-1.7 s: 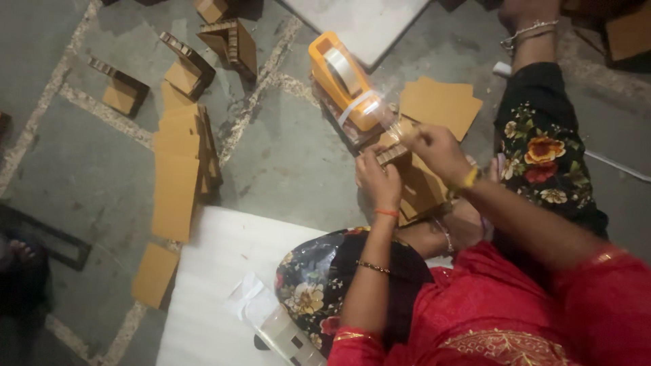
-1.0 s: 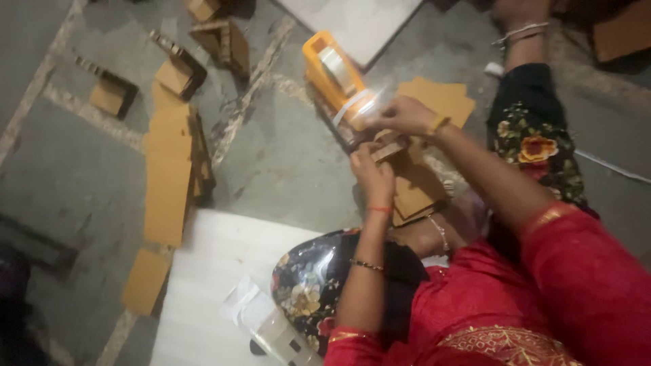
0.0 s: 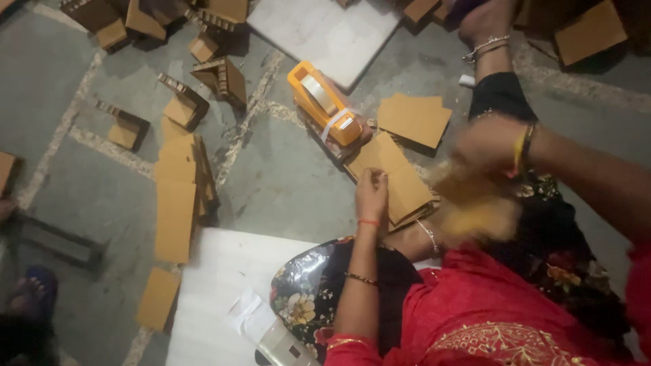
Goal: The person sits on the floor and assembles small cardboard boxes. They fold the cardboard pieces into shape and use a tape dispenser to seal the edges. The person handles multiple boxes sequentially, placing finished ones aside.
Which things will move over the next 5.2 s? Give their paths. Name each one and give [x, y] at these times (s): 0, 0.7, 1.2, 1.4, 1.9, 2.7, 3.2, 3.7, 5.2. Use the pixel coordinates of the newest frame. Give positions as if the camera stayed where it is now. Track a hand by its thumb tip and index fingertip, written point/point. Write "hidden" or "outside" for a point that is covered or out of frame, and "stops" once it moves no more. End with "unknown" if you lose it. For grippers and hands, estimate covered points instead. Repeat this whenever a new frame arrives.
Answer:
folded honeycomb cardboard corner piece: [590, 34] [590, 34] [559, 40] [571, 32] [409, 187] [376, 180] [384, 179] [377, 177] [381, 180]
left hand: [385, 175]/[383, 174] [381, 186]/[377, 181] [376, 189]/[365, 172] [383, 194]/[367, 173] [373, 199]/[363, 197] [370, 178]/[362, 161] [354, 172]/[348, 164] [392, 202]/[377, 181] [379, 188]/[366, 175]
right hand: [458, 166]/[462, 157] [583, 64]/[590, 63] [547, 57]/[562, 48] [558, 52]/[577, 33] [423, 174]/[413, 152] [393, 189]/[377, 185] [394, 191]/[386, 188] [385, 183]/[368, 169] [384, 209]/[388, 173]

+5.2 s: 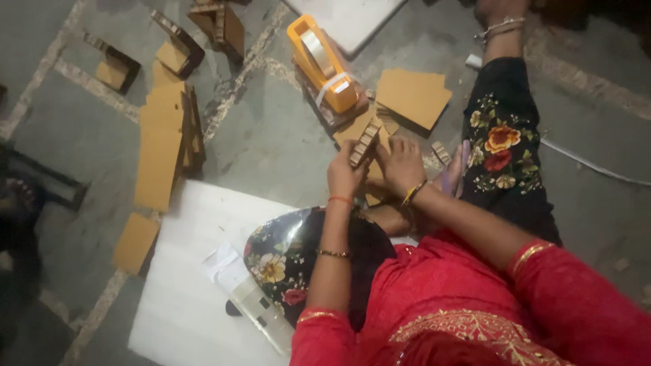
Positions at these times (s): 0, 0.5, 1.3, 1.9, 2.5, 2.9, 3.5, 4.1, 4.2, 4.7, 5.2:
folded honeycomb cardboard corner piece: [370, 150] [365, 139] [369, 136] [369, 141] [370, 124] [367, 140] [368, 139] [372, 137] [371, 134] [381, 139] [374, 131]
left hand: [368, 159]/[357, 144] [340, 144]/[346, 122] [347, 143]/[353, 121] [349, 143]/[358, 124] [349, 139]/[348, 124] [347, 151]/[311, 127] [353, 145]/[351, 126] [357, 141]/[352, 124] [356, 142]/[353, 122] [354, 141]/[363, 125] [366, 146]/[374, 114]
right hand: [369, 181]/[379, 145] [366, 75]/[369, 73] [381, 131]/[388, 126] [364, 111]/[370, 110] [399, 139]/[393, 127] [383, 135]/[374, 117] [339, 75]/[352, 80] [382, 130]/[390, 117] [364, 122]/[363, 102] [376, 119]/[379, 115] [380, 141]/[380, 119]

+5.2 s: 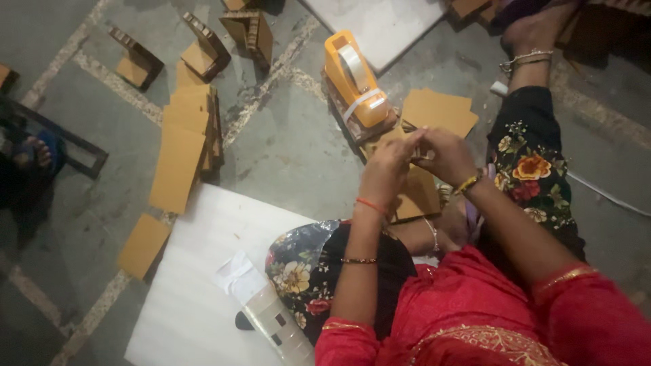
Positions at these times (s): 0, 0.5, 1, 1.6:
folded honeycomb cardboard corner piece: [409, 150] [396, 158] [402, 155] [407, 156]
left hand: [402, 165]/[415, 133] [382, 160]/[383, 143] [386, 157]/[385, 140] [387, 161]/[389, 146]
right hand: [412, 161]/[413, 139] [365, 92]/[366, 88] [408, 156]/[419, 156] [392, 130]/[393, 129]

